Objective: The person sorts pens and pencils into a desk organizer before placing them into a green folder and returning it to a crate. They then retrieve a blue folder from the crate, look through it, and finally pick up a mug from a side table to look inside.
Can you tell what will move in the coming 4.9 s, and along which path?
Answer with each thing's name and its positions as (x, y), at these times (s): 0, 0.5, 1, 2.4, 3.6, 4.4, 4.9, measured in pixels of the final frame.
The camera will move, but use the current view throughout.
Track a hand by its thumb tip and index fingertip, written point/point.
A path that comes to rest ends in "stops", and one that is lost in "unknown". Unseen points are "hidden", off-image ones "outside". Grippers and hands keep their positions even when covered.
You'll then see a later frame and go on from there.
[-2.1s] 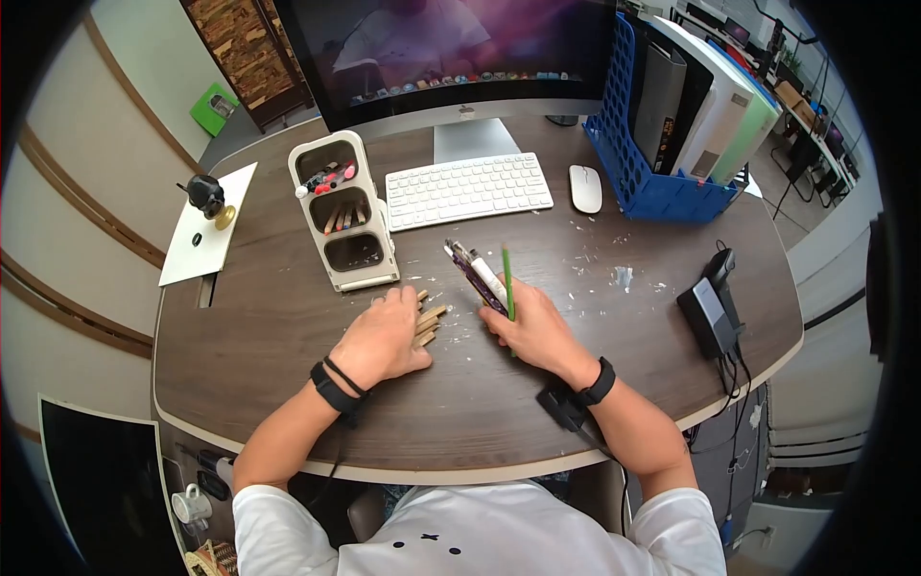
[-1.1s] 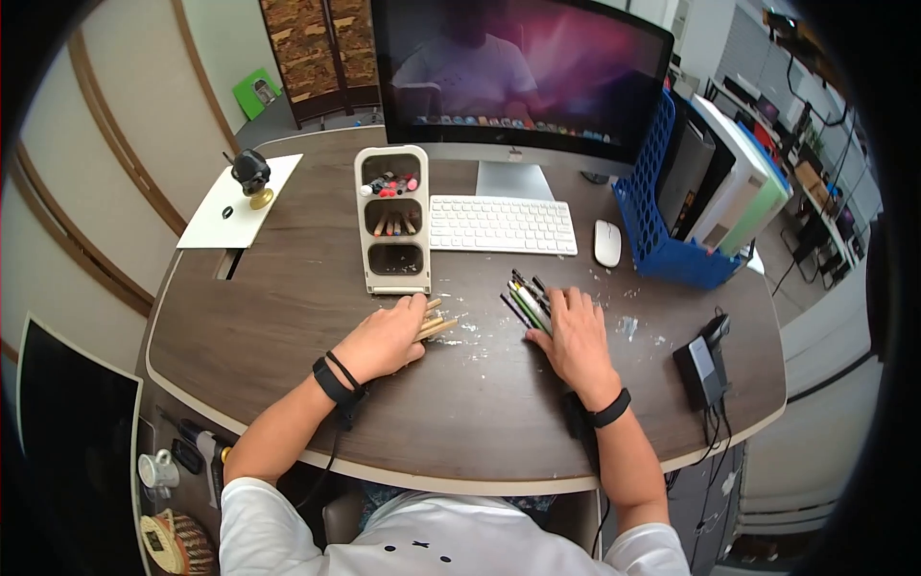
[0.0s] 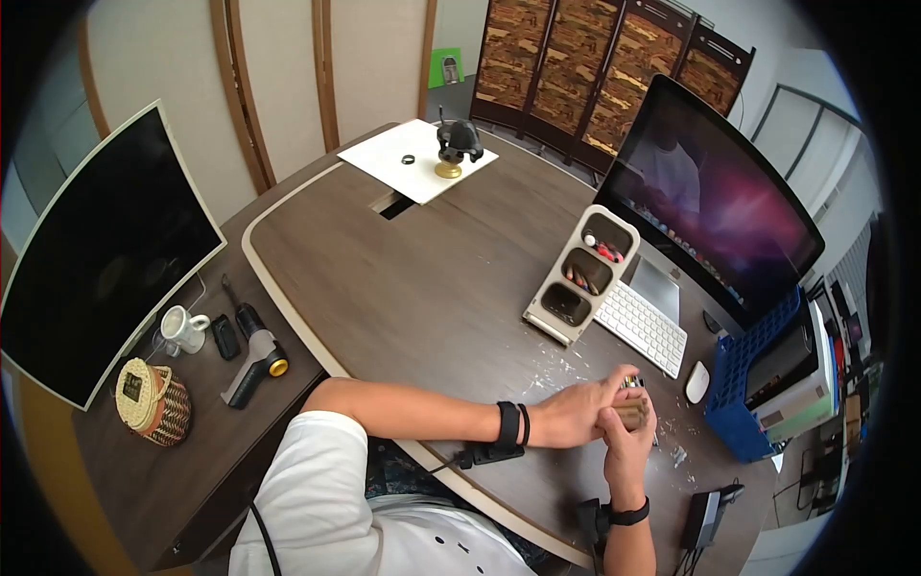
bundle of plain wooden pencils: (629, 410) (598, 416) (598, 415) (572, 408) (575, 407) (589, 400) (580, 401)
left hand: (608, 421)/(627, 373) (571, 432)/(588, 412) (591, 426)/(591, 399) (569, 417)/(568, 399) (568, 419)/(567, 400) (592, 381)/(585, 370) (577, 424)/(568, 408)
right hand: (604, 408)/(618, 395) (601, 398)/(596, 403) (604, 401)/(597, 396) (588, 401)/(582, 391) (578, 402)/(580, 393) (591, 392)/(590, 386) (592, 401)/(588, 391)

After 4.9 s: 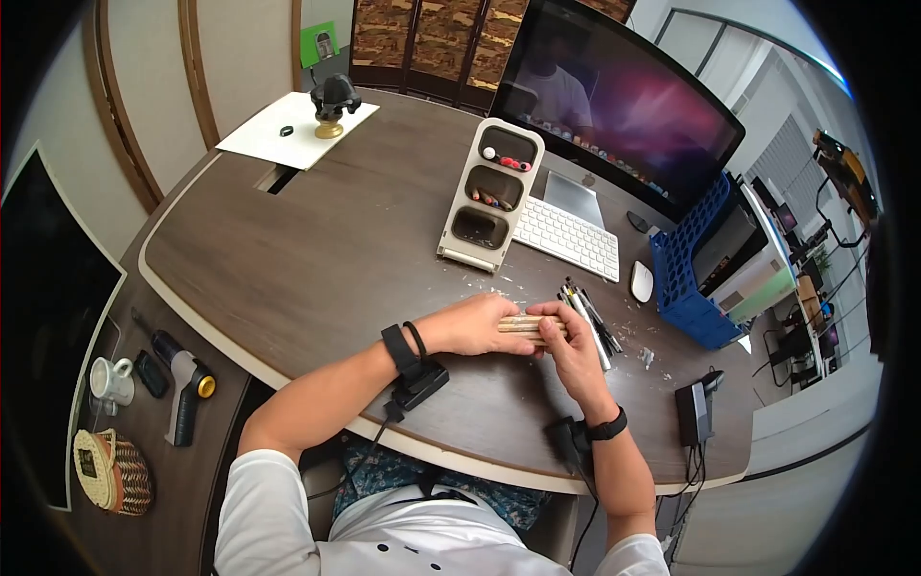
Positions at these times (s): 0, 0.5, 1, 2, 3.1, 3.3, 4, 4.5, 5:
bundle of plain wooden pencils: (525, 325) (510, 238) (471, 224) stops
bunch of assorted pens and colored pencils: (591, 321) (591, 321) (591, 321) (585, 316) (578, 296) (522, 303) (505, 297) stops
left hand: (531, 349)/(515, 336) (511, 310)/(487, 302) (502, 319)/(486, 316) (507, 327)/(493, 323) (531, 339)/(521, 310) (552, 339)/(552, 300) (539, 312)/(538, 314) (540, 303)/(541, 308) (532, 296)/(536, 305)
right hand: (539, 321)/(531, 311) (527, 251)/(519, 229) (486, 257)/(470, 224) (591, 345)/(604, 330) (583, 326)/(593, 308) (518, 344)/(514, 301) (493, 331)/(484, 317) (505, 328)/(489, 328) (518, 318)/(494, 318)

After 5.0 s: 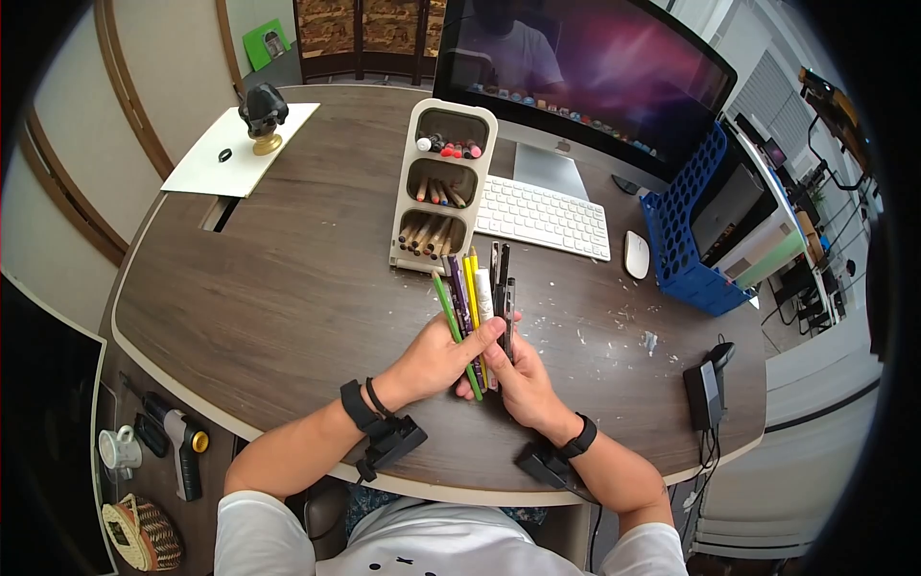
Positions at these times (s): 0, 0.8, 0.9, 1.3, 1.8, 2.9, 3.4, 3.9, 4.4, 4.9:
left hand: (500, 319)/(511, 319) (496, 316)/(508, 315) (491, 314)/(504, 315) (485, 304)/(500, 314) (450, 277)/(478, 290) (455, 279)/(464, 280) (447, 275)/(468, 282) (461, 286)/(458, 286) (470, 297)/(463, 294) (450, 288)/(459, 300)
right hand: (488, 343)/(463, 341) (489, 342)/(465, 323) (493, 339)/(470, 319) (494, 335)/(475, 312) (514, 322)/(495, 320) (493, 337)/(488, 336) (478, 355)/(478, 346) (476, 363)/(477, 347) (481, 366)/(479, 352) (488, 372)/(475, 366)

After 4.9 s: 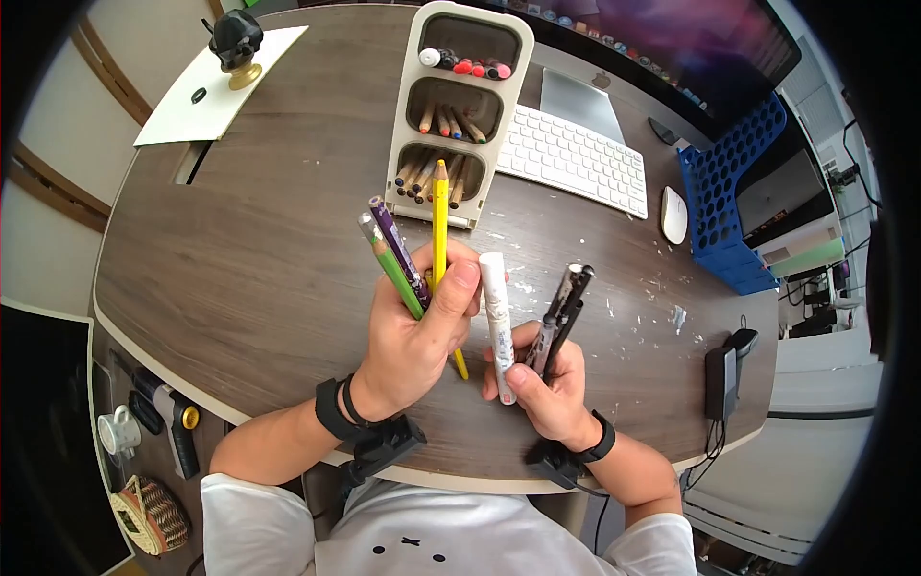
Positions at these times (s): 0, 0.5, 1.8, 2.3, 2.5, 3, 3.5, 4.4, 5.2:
bunch of assorted pens and colored pencils: (479, 297) (482, 300) (464, 281) (463, 308) (454, 305) (490, 266) (538, 77) (500, 132) (463, 129)
left hand: (464, 264)/(476, 277) (486, 279)/(486, 274) (531, 302)/(514, 302) (551, 351)/(543, 319) (547, 341)/(551, 330) (519, 296)/(537, 289) (479, 246)/(516, 282) (501, 270)/(517, 298) (516, 293)/(512, 316)
right hand: (507, 369)/(489, 351) (504, 369)/(505, 347) (468, 365)/(497, 291) (487, 361)/(478, 320) (488, 359)/(484, 312) (494, 354)/(487, 311) (590, 103)/(595, 79) (561, 166)/(556, 146) (475, 174)/(474, 121)

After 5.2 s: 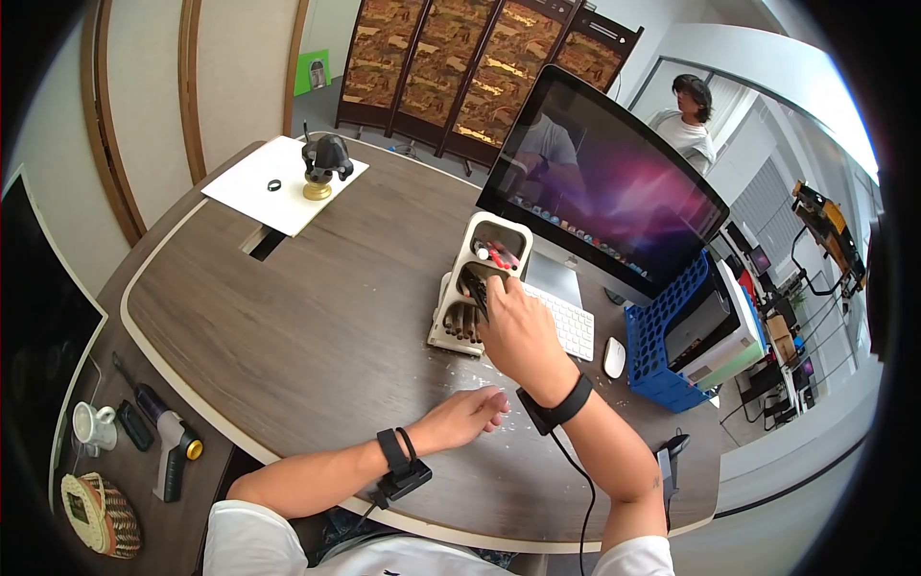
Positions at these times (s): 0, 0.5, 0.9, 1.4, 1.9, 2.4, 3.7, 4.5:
bundle of plain wooden pencils: (462, 323) (462, 323) (462, 323) (462, 323) (462, 323) (474, 337) (518, 400) (518, 400)
bunch of assorted pens and colored pencils: (479, 292) (475, 287) (477, 295) (477, 295) (477, 295) (488, 312) (507, 357) (507, 357)
beige three-compartment desk organizer: (481, 285) (481, 285) (481, 285) (481, 285) (481, 285) (486, 296) (504, 338) (504, 338)
left hand: (506, 392)/(497, 413) (508, 397)/(498, 413) (505, 399)/(503, 413) (521, 389)/(512, 399) (451, 286)/(446, 276) (457, 305)/(459, 281) (544, 470)/(534, 457) (543, 464)/(534, 452)

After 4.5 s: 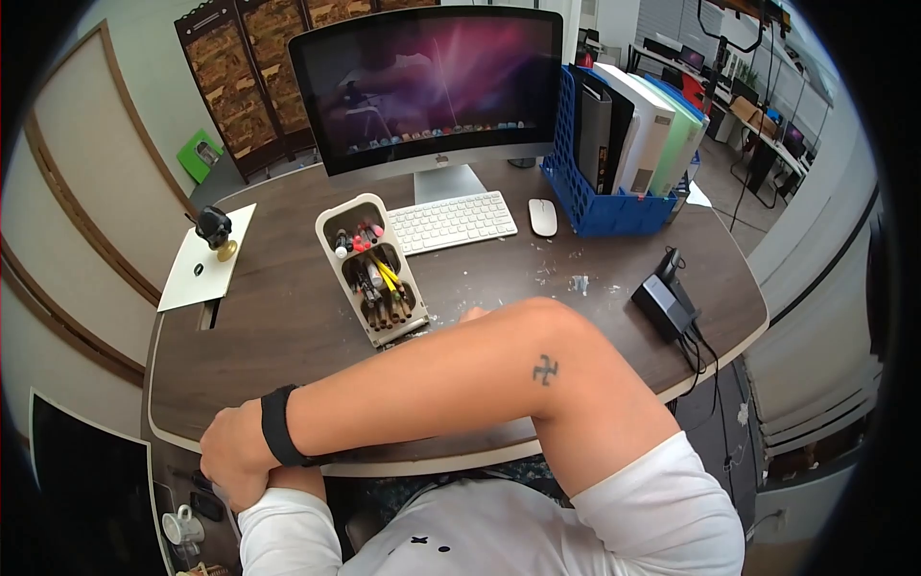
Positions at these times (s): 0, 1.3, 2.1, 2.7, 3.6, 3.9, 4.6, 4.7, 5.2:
left hand: (504, 356)/(490, 349) (503, 342)/(488, 341) (432, 346)/(428, 306) (447, 381)/(429, 305) (360, 318)/(335, 304) (360, 299)/(348, 288) (339, 288)/(339, 273) (340, 290)/(338, 285) (336, 292)/(340, 288)
right hand: (244, 487)/(242, 484) (247, 513)/(252, 501) (394, 382)/(380, 346) (462, 356)/(472, 291) (470, 336)/(464, 289) (468, 344)/(468, 311) (536, 259)/(547, 248) (534, 266)/(543, 250) (443, 284)/(451, 273)

